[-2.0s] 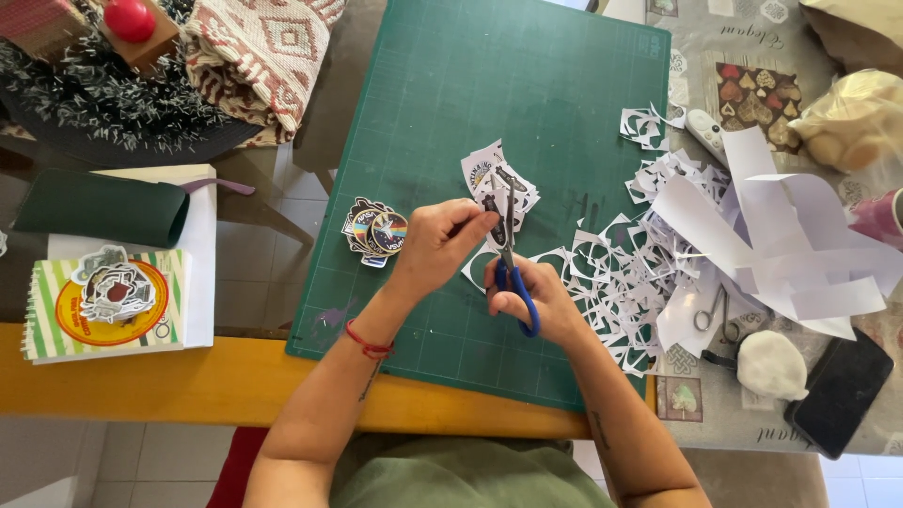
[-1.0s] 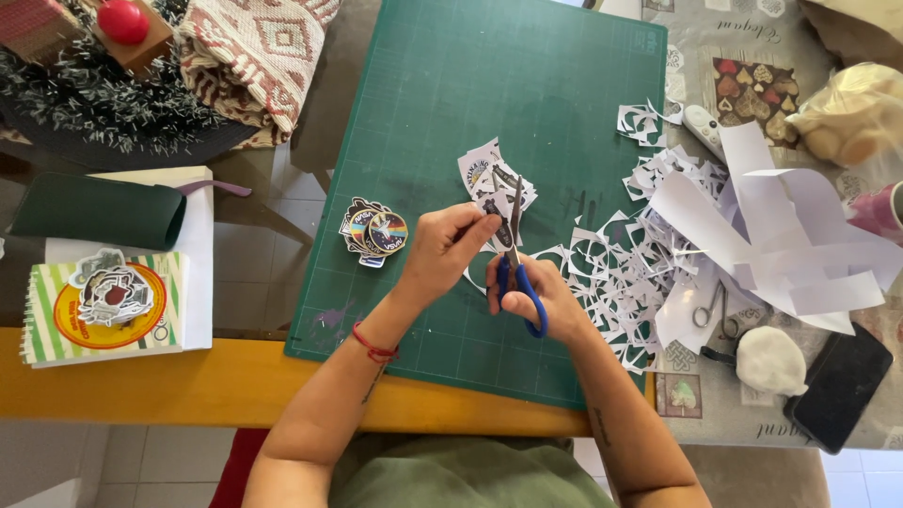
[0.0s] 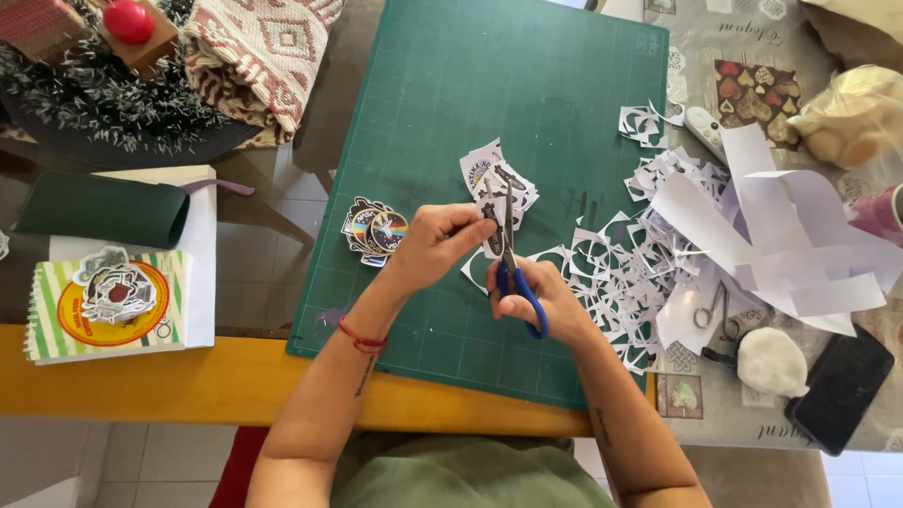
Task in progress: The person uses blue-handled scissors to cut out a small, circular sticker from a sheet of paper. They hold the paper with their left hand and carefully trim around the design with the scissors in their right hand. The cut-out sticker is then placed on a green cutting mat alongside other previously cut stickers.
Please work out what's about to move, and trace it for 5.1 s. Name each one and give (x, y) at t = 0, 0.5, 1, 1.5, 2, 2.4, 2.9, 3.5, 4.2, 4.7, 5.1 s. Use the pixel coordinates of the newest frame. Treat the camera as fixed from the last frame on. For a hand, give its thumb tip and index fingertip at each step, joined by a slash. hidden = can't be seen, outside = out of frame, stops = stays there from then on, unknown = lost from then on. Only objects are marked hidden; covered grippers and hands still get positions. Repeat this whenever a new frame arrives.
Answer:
dark oblong sticker: (492, 226) (491, 223) (491, 227) (490, 228) (498, 229) (500, 228) (498, 230) (501, 250) (502, 249) (510, 248) (496, 251)
left hand: (493, 222)/(468, 250) (488, 213)/(485, 232) (490, 216)/(485, 236) (490, 216)/(483, 239) (496, 219)/(491, 238) (496, 218)/(493, 235) (493, 217)/(487, 240) (497, 220)/(497, 233) (497, 221)/(499, 230) (500, 222)/(503, 235) (493, 225)/(490, 242)

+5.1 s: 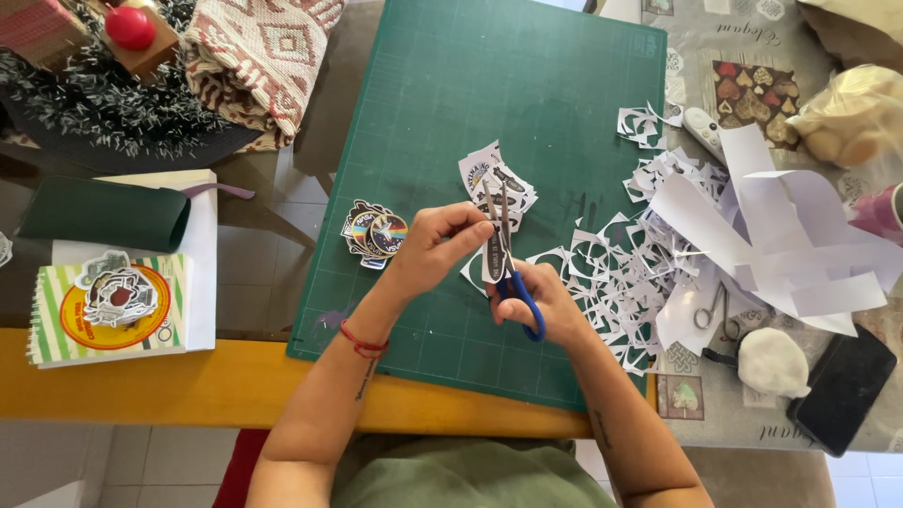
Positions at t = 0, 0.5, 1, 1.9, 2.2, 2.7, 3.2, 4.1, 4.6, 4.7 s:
dark oblong sticker: (494, 253) (498, 243) (497, 242) (469, 230) (467, 231) (466, 232) (466, 230) (467, 231) (476, 222) (471, 221)
left hand: (490, 227)/(488, 244) (494, 223)/(496, 237) (494, 219)/(496, 230) (481, 215)/(482, 225) (479, 220)/(482, 228) (479, 224)/(480, 234) (481, 221)/(482, 229) (481, 220)/(483, 229) (489, 212)/(501, 226) (483, 207)/(494, 229)
right hand: (495, 314)/(490, 300) (490, 301)/(491, 290) (486, 297)/(490, 288) (485, 307)/(489, 295) (486, 307)/(485, 293) (486, 310)/(490, 297) (484, 310)/(488, 296) (490, 310)/(494, 298) (486, 289)/(491, 281) (485, 293)/(489, 282)

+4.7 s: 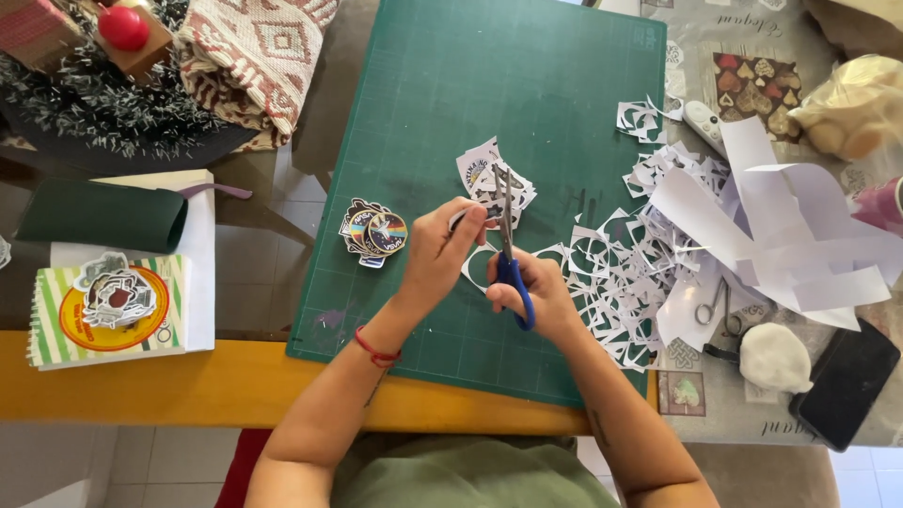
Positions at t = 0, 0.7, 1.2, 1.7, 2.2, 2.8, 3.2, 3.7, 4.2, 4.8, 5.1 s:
dark oblong sticker: (468, 220) (469, 224) (468, 222) (470, 214) (468, 209) (480, 218) (477, 213) (478, 207) (482, 204) stops
left hand: (480, 206)/(492, 228) (485, 215)/(489, 226) (486, 217)/(490, 228) (482, 208)/(479, 228) (475, 209)/(465, 231) (495, 216)/(484, 237) (486, 213)/(478, 234) (479, 209)/(475, 226) stops
right hand: (484, 292)/(488, 282) (485, 298)/(482, 279) (486, 301)/(483, 284) (487, 308)/(487, 294) (483, 315)/(488, 299) (500, 307)/(482, 288) (494, 311)/(485, 293) (489, 309)/(484, 295) stops

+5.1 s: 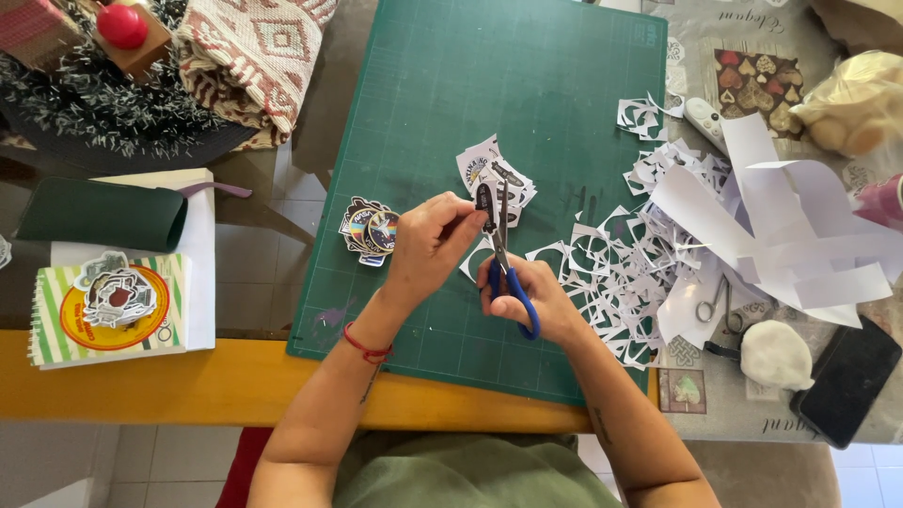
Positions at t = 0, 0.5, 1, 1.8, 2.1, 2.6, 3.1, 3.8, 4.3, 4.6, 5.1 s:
dark oblong sticker: (485, 206) (485, 205) (485, 202) (487, 204) (491, 207) (493, 209) (490, 208) (478, 218) (487, 229) (487, 229) (490, 235)

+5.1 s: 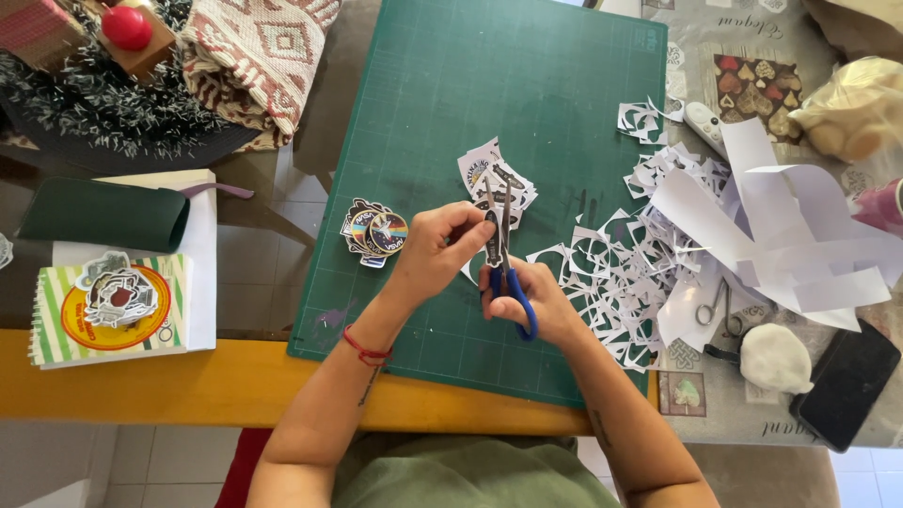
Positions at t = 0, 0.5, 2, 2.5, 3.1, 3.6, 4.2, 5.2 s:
blue-handled scissors: (504, 265) (503, 267) (503, 267) (502, 265) (503, 267) (505, 266) (507, 267) (614, 237)
dark oblong sticker: (492, 237) (494, 239) (490, 240) (483, 237) (489, 244) (485, 247) (478, 253) (472, 242)
right hand: (483, 310)/(480, 292) (479, 312)/(482, 290) (481, 310)/(483, 296) (479, 306)/(483, 294) (484, 303)/(482, 291) (482, 307)/(480, 292) (492, 317)/(491, 300) (675, 270)/(576, 257)

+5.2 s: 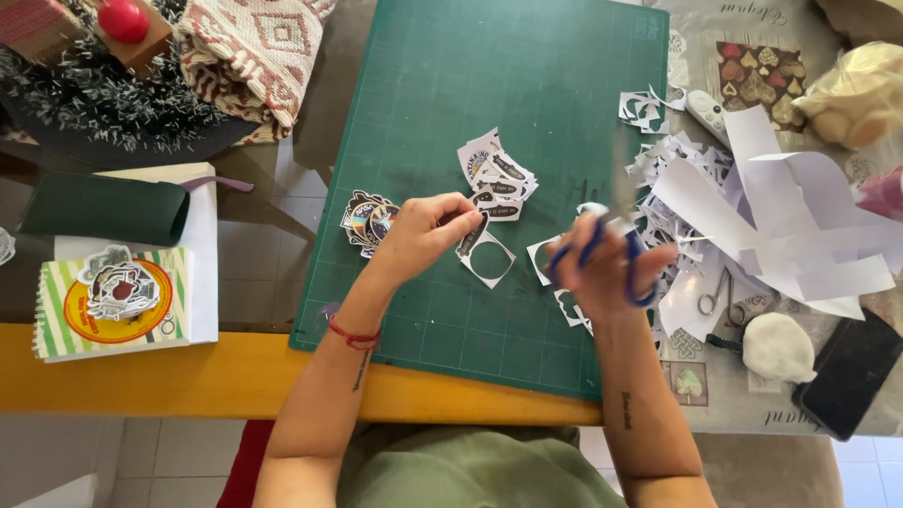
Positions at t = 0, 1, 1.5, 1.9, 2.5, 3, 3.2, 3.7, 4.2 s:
blue-handled scissors: (615, 226) (621, 216) (679, 214) (715, 213) (666, 218) (639, 214) (620, 218) (569, 228) (515, 245)
dark oblong sticker: (473, 233) (387, 215) (409, 219) (409, 219) (416, 219) (423, 167) stops
pile of colorful cut stickers: (368, 223) (368, 223) (368, 223) (368, 223) (395, 216) (384, 164) stops
white paper scrap with round hole: (488, 260) (488, 260) (488, 260) (576, 255) (555, 253) (555, 253) (555, 253) hidden hidden
dark sticker with wide white margin: (501, 210) (501, 210) (501, 210) (501, 210) (501, 210) (501, 210) (501, 210) (496, 195) (489, 194)
left hand: (477, 221)/(476, 231) (389, 207)/(380, 205) (517, 303)/(485, 250) (577, 300)/(557, 241) (414, 234)/(420, 195) (425, 178)/(416, 144) (492, 207)/(484, 173) (493, 200)/(488, 200) (482, 191)/(482, 209)
right hand: (677, 258)/(577, 246) (678, 224)/(582, 190) (740, 232)/(652, 185) (769, 236)/(690, 180) (721, 237)/(634, 192) (685, 230)/(596, 196) (662, 228)/(578, 201) (582, 246)/(525, 222) (494, 276)/(489, 266)

